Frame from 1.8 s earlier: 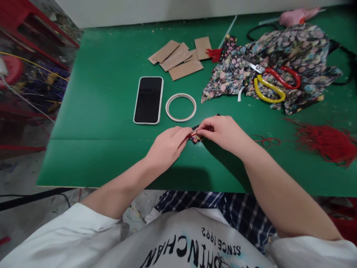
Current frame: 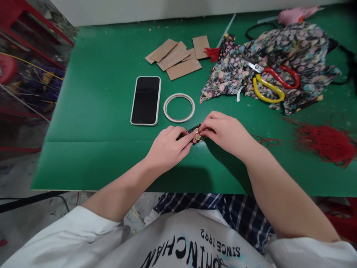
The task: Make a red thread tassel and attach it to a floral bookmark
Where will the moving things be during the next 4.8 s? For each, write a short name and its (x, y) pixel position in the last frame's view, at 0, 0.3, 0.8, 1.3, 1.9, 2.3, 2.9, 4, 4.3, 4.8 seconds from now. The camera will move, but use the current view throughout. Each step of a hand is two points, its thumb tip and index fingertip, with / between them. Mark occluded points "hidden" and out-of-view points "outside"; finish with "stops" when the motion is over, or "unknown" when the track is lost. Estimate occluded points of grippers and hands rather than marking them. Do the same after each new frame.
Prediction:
floral fabric and cardboard bookmark: (198, 134) (199, 134) (199, 134) (202, 133) (202, 133) (200, 133) (204, 131) (205, 128) (202, 131) (200, 131)
left hand: (191, 144)/(195, 135) (191, 144)/(195, 133) (192, 144)/(196, 134) (193, 146)/(199, 133) (196, 148)/(199, 130) (196, 147)/(195, 130) (195, 147)/(198, 132) (195, 147)/(197, 131) (197, 152)/(200, 135) (195, 151)/(198, 133)
right hand: (204, 131)/(202, 133) (204, 131)/(202, 131) (202, 132)/(201, 133) (210, 130)/(208, 130) (206, 130)/(204, 131) (204, 129)/(203, 130) (214, 126)/(203, 122) (208, 142)/(201, 138) (206, 129)/(204, 130) (206, 132)/(208, 133)

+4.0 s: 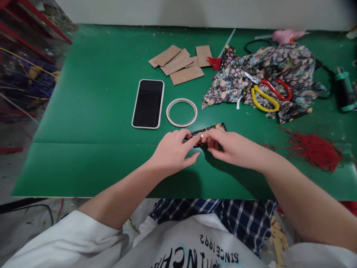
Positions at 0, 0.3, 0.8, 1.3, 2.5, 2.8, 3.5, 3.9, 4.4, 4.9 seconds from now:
left hand: (197, 152)/(199, 136) (199, 157)/(202, 140) (197, 156)/(200, 138) (196, 156)/(199, 139) (197, 155)/(200, 140) (197, 155)/(200, 140) (197, 155)/(200, 140) (197, 154)/(201, 137) (197, 154)/(201, 136) (196, 153)/(197, 143)
right hand: (211, 148)/(204, 144) (209, 135)/(206, 135) (208, 137)/(210, 138) (207, 136)/(209, 136) (205, 135)/(209, 135) (204, 134)/(208, 134) (206, 134)/(209, 134) (209, 137)/(211, 137) (213, 137)/(208, 135) (207, 139)/(207, 138)

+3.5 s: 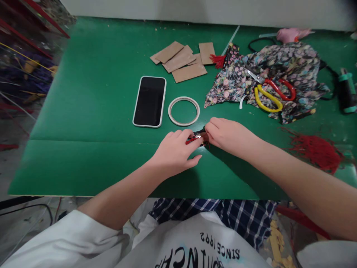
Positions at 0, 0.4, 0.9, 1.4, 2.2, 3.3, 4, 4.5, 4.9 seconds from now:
right hand: (209, 133)/(211, 133) (211, 136)/(213, 136) (216, 137)/(210, 135) (209, 139)/(209, 138) (209, 135)/(210, 137) (214, 140)/(212, 138) (215, 135)/(215, 136) stops

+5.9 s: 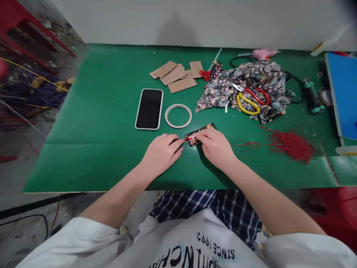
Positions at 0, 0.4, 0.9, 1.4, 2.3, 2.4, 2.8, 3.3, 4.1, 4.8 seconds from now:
white tape roll: (178, 116) (178, 116) (178, 116) (178, 116) (178, 116) (178, 116) (178, 116) (178, 116) (179, 116) (202, 129)
red thread tassel: (184, 140) (181, 142) (183, 140) (186, 137) (186, 138) (186, 138) (187, 138) (183, 139) (175, 142) (175, 142)
left hand: (183, 148)/(184, 142) (180, 147)/(177, 142) (182, 142)/(181, 138) (184, 142)/(188, 138) (184, 142)/(187, 138) (184, 141)/(187, 138) (184, 141)/(188, 136) (183, 140)/(181, 139) (173, 131)/(173, 126) (198, 145)/(201, 144)
right hand: (203, 140)/(194, 136) (202, 139)/(193, 135) (199, 139)/(191, 134) (202, 139)/(193, 134) (199, 140)/(191, 136) (198, 141)/(191, 136) (199, 139)/(191, 135) (198, 140)/(190, 136) (202, 137)/(192, 134) (221, 129)/(221, 119)

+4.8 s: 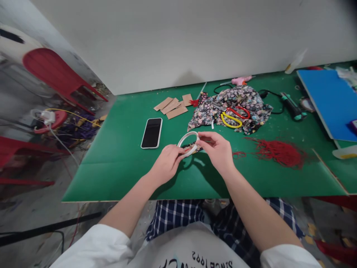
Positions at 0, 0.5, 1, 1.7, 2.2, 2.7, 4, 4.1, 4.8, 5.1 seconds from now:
white tape roll: (189, 144) (183, 140) (184, 138) (171, 131) stops
small piece of white tape: hidden hidden hidden (188, 141) (191, 152) (188, 142) (183, 152) stops
left hand: (182, 156)/(186, 155) (190, 146)/(192, 147) (185, 142)/(187, 144) (193, 145)/(191, 146) (191, 154)/(191, 155) (184, 164)/(188, 161) (190, 167)/(191, 159) stops
right hand: (197, 141)/(197, 134) (195, 143)/(190, 136) (193, 147)/(188, 145) (195, 140)/(189, 142) (191, 152)/(190, 152) (188, 140)/(189, 144) (183, 147)/(185, 151) stops

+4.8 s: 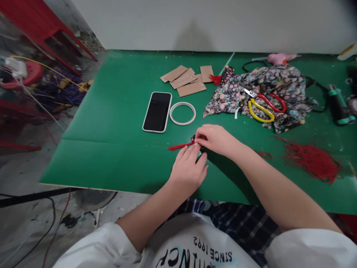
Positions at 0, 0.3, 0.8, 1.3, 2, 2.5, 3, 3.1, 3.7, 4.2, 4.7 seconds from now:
left hand: (206, 165)/(206, 154) (206, 165)/(206, 154) (206, 164)/(207, 154) (200, 163)/(201, 152) (191, 142)/(193, 138) (191, 143)/(195, 140) (189, 144)/(195, 139) (190, 143)/(195, 138) (195, 158)/(198, 147) (197, 160)/(199, 148) (196, 163)/(199, 147)
right hand: (197, 139)/(198, 142) (197, 139)/(199, 141) (199, 135)/(197, 138) (198, 141)/(198, 144) (200, 141)/(197, 141) (200, 140)/(198, 140) (198, 144)/(197, 146) (198, 144)/(197, 146) (203, 140)/(200, 141) (205, 142)/(200, 143) (216, 139)/(205, 141)

